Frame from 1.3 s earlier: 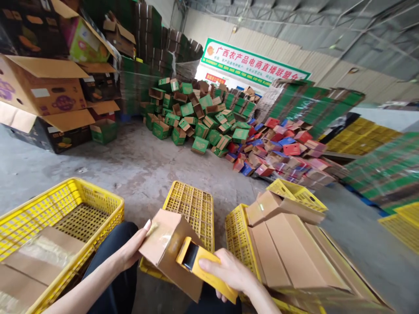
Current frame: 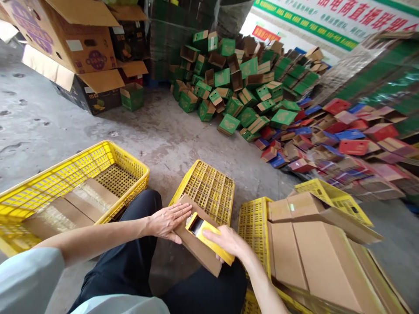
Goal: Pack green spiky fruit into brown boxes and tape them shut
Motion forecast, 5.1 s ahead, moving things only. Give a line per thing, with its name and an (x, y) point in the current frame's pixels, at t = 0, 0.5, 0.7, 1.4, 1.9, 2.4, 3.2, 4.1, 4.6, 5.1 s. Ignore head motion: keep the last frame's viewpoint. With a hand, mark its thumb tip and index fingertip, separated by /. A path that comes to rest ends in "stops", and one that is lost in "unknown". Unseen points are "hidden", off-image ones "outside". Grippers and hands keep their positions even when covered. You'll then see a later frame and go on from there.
small brown cardboard box: (196, 234) (199, 236) (198, 236) (197, 236) (200, 236) (199, 236) (200, 235) (206, 238) stops
yellow tape dispenser: (210, 238) (215, 244) (215, 245) (223, 252) (232, 260) (231, 260) (240, 270) (249, 288) (246, 290) (256, 306)
left hand: (181, 245)/(194, 212) (184, 254)/(198, 220) (187, 256)/(201, 222) (190, 264)/(205, 226) (192, 260)/(207, 226) (198, 271)/(213, 234) (201, 276)/(219, 244) (204, 275)/(222, 247) (214, 290)/(233, 258) (210, 288)/(231, 258)
right hand: (204, 231)/(212, 246) (208, 233)/(216, 250) (209, 234)/(217, 252) (217, 240)/(224, 259) (224, 248)/(232, 267) (224, 248)/(232, 267) (234, 257)/(242, 279) (245, 275)/(248, 292) (245, 278)/(245, 294) (253, 293)/(253, 311)

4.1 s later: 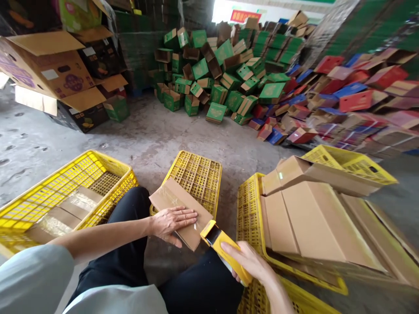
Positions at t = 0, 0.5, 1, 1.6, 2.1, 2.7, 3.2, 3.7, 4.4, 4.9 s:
small brown cardboard box: (181, 214) (182, 214) (185, 213) (185, 213) (186, 214) (182, 213) (190, 227) (171, 208) (170, 205) (171, 202)
yellow tape dispenser: (226, 252) (224, 254) (236, 269) (242, 278) (225, 260) (221, 262) (237, 260) (200, 214) (207, 216) (223, 223)
left hand: (181, 247)/(198, 219) (191, 259)/(210, 227) (190, 258)/(210, 229) (195, 262)/(211, 238) (201, 247)/(212, 228) (172, 183)/(167, 189) (169, 191)/(174, 202) (154, 182)/(167, 180) (156, 223)/(177, 203) (158, 218)/(177, 200)
right hand: (220, 240)/(227, 256) (220, 243)/(225, 259) (231, 257)/(236, 275) (240, 268)/(239, 285) (218, 246)/(225, 267) (215, 248)/(221, 268) (223, 248)/(248, 267) (190, 206)/(207, 224) (198, 206)/(212, 222) (214, 214)/(228, 227)

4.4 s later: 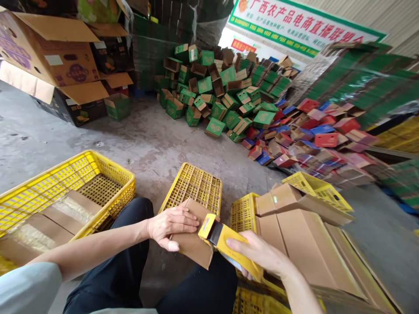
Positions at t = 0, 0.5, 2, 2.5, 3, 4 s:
small brown cardboard box: (192, 232) (194, 229) (201, 236) (204, 236) (197, 235) (180, 234)
yellow tape dispenser: (230, 247) (244, 255) (247, 270) (247, 277) (231, 266) (199, 238)
left hand: (179, 252)/(199, 230) (180, 246)/(200, 227) (212, 277)/(228, 248) (214, 263)/(225, 248) (200, 211)/(200, 193) (152, 190)/(162, 191)
right hand: (224, 237)/(232, 252) (239, 246)/(245, 257) (247, 261)/(245, 269) (255, 273)/(245, 276) (225, 253)/(231, 268) (194, 227)/(198, 241)

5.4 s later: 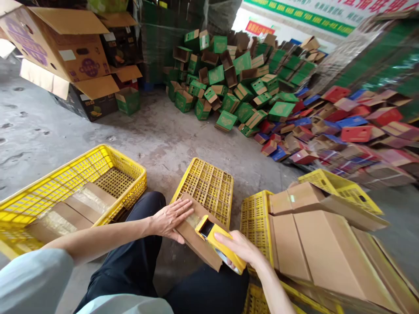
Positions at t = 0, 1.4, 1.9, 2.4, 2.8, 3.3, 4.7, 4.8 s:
small brown cardboard box: (198, 231) (201, 229) (201, 229) (202, 229) (204, 229) stops
yellow tape dispenser: (221, 244) (235, 259) (234, 261) (246, 279) (245, 279) (258, 304) (258, 309) (254, 302)
left hand: (184, 243)/(194, 208) (198, 258)/(210, 222) (205, 270)/(219, 231) (203, 270)/(218, 233) (212, 286)/(230, 247) (208, 282)/(228, 249) (213, 288)/(233, 260) (213, 288)/(232, 260)
right hand: (216, 232)/(223, 250) (227, 245)/(234, 264) (229, 246)/(235, 267) (242, 266)/(250, 289) (240, 264)/(248, 287) (254, 288)/(256, 311) (254, 295)/outside (248, 287)/(255, 312)

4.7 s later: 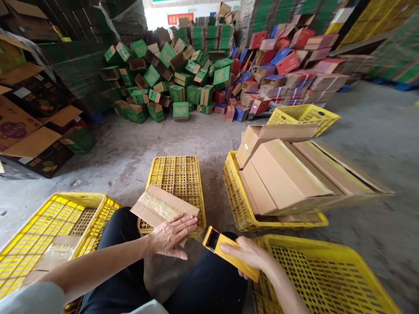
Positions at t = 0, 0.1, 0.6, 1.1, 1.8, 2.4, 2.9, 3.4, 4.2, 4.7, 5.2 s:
yellow tape dispenser: (230, 253) (227, 249) (215, 241) (216, 207) (174, 187) stops
right hand: (220, 243)/(232, 260) (215, 240)/(228, 257) (202, 229)/(212, 244) (209, 203)/(216, 211) (189, 184)/(193, 184) (189, 212)/(200, 201) (181, 216)/(199, 202) (154, 240)/(169, 219) (174, 233)/(194, 215) (159, 231)/(169, 213) (156, 216)/(162, 201)

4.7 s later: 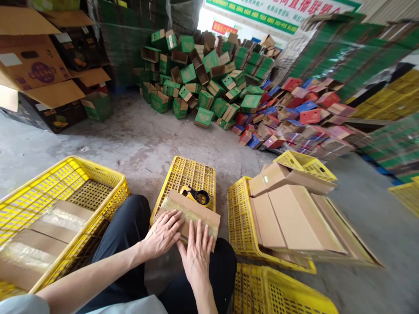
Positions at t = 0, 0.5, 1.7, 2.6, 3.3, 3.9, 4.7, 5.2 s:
left hand: (179, 233)/(185, 218) (180, 217)/(184, 204) (179, 227)/(180, 209) (184, 229)/(183, 209) (187, 230)/(187, 212) (190, 236)/(189, 213) (184, 236)/(178, 213) (187, 229)/(184, 208)
right hand: (180, 237)/(191, 221) (180, 222)/(186, 208) (180, 227)/(190, 212) (179, 230)/(187, 213) (190, 224)/(201, 212) (192, 223)/(202, 212) (177, 235)/(186, 218) (179, 225)/(188, 211)

